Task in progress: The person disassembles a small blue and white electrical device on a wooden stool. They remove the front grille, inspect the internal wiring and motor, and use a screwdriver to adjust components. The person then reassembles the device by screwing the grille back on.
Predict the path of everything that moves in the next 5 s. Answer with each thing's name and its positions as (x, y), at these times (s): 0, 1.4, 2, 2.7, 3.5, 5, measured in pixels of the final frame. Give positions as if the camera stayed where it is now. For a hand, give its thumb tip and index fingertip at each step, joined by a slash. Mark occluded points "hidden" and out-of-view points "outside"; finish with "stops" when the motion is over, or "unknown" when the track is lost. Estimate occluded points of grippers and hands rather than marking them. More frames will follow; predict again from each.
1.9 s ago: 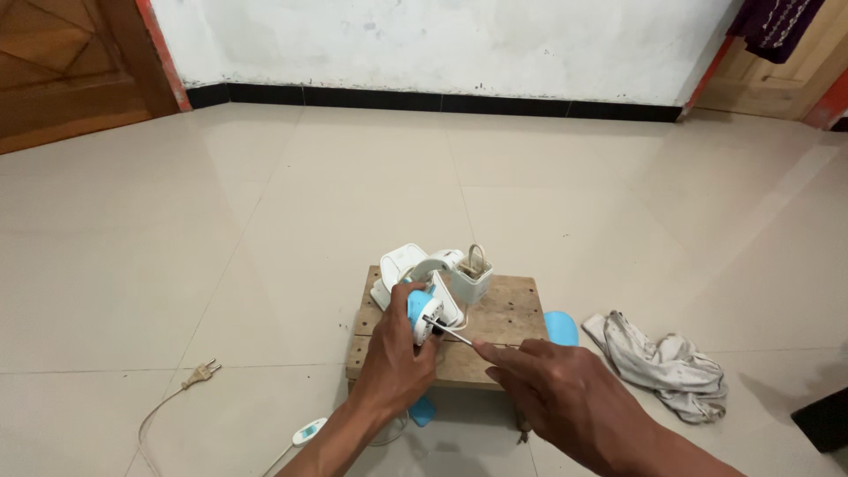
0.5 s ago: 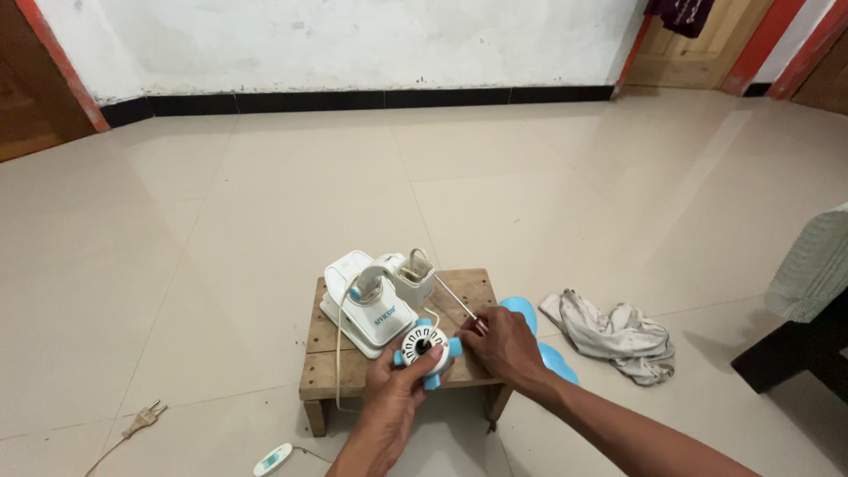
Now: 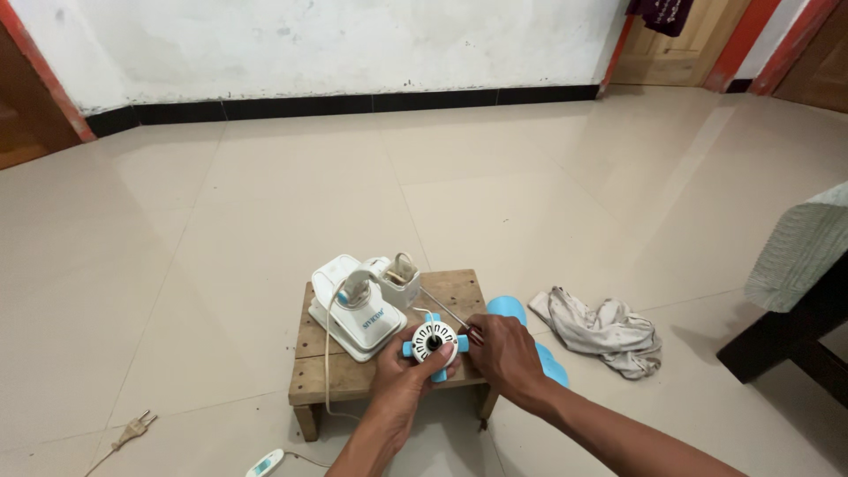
red-handled screwdriver: (460, 322) (491, 300) (485, 303) (525, 330) (512, 346) (498, 331)
left hand: (448, 347)/(431, 329) (462, 341)/(443, 324) stops
right hand: (468, 338)/(470, 340) (473, 321)/(477, 317) (468, 326)/(474, 324) (531, 342)/(527, 329) (520, 360)/(509, 343) (509, 347)/(511, 316)

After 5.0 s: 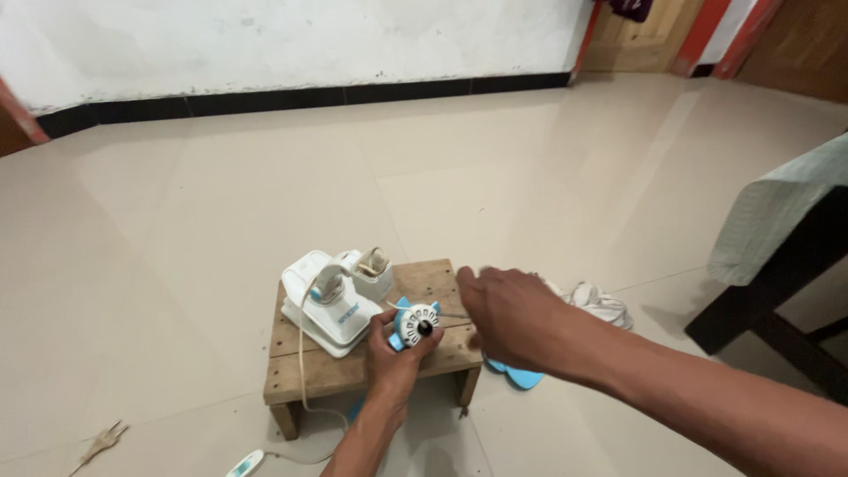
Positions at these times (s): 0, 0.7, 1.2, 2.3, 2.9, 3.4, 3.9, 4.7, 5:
right hand: (480, 332)/(481, 301) (492, 325)/(504, 313) (485, 319)/(488, 314) (490, 323)/(498, 318) (507, 331)/(509, 327) (507, 329)/(501, 315) (479, 324)/(508, 324) (484, 330)/(481, 326) (492, 350)/(487, 329)

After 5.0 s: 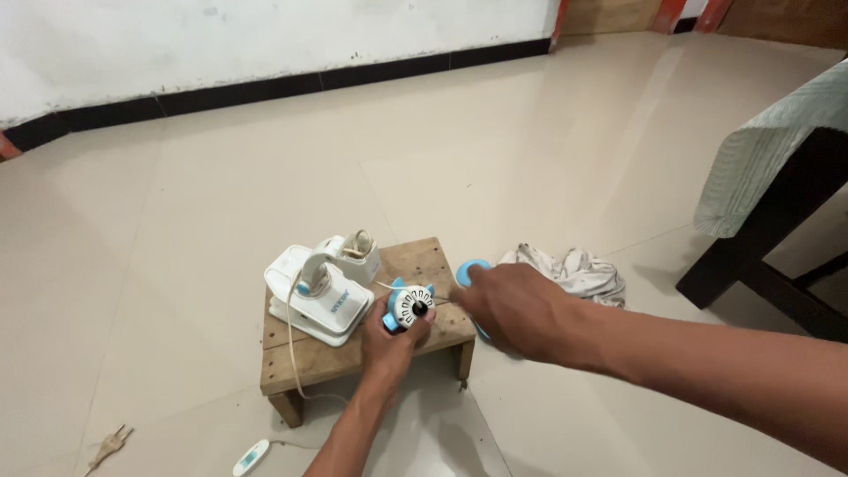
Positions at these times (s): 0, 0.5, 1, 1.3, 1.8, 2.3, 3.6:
red-handled screwdriver: (456, 301) (462, 301) (505, 279) (471, 265) (435, 284) (457, 271) (473, 278)
left hand: (432, 313)/(408, 294) (435, 315)/(413, 297) (433, 327)/(411, 287) (433, 319)/(405, 285) (430, 323)/(407, 283) (433, 316)/(411, 278) (393, 297)/(440, 307)
right hand: (482, 323)/(476, 303) (481, 312)/(469, 302) (503, 299)/(522, 306) (450, 290)/(457, 279) (429, 308)/(419, 289) (436, 301)/(439, 275) (452, 285)/(450, 282)

